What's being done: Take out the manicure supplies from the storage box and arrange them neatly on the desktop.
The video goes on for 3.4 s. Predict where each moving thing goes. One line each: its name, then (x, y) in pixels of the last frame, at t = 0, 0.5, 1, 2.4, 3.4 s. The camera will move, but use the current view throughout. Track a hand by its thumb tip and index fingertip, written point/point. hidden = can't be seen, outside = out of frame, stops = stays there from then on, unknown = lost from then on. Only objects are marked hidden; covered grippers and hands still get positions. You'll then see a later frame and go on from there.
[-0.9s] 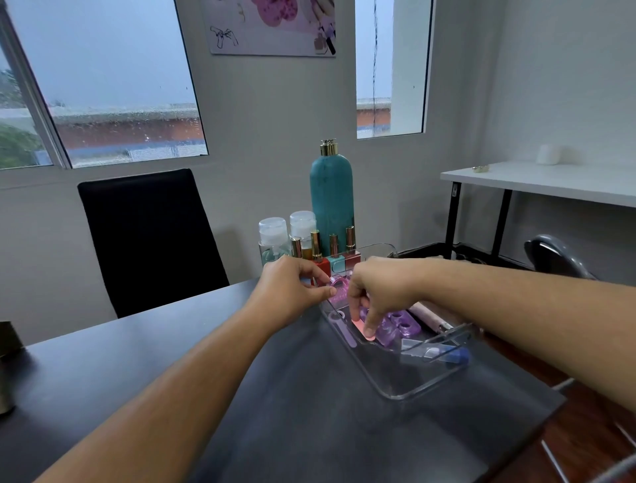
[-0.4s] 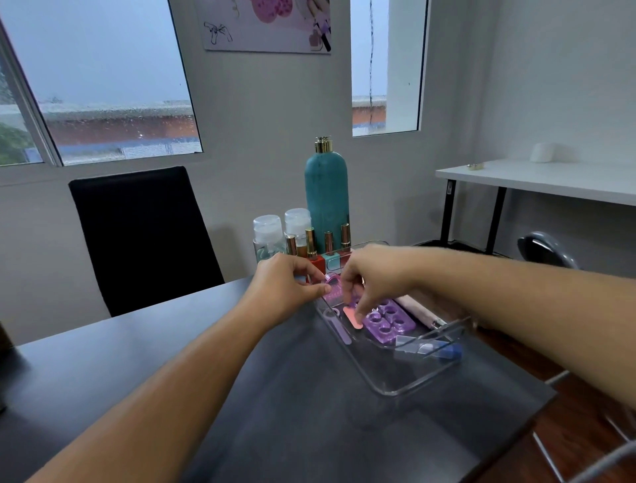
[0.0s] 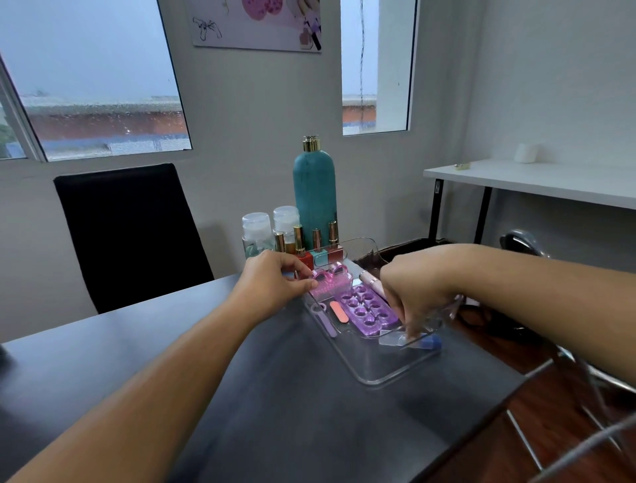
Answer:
clear tube with blue cap: (409, 341) (388, 337) (391, 330) (380, 317) (380, 317)
clear plastic storage box with hinged lid: (371, 332) (371, 332) (371, 332) (369, 321) (357, 306)
left hand: (321, 280)/(314, 278) (319, 281)/(313, 279) (320, 281)/(313, 279) (331, 300)/(314, 284) (319, 290)/(306, 275)
right hand: (399, 343)/(406, 326) (387, 338)/(380, 325) (393, 330)/(385, 313) (403, 273)/(400, 272) (388, 259)/(383, 263)

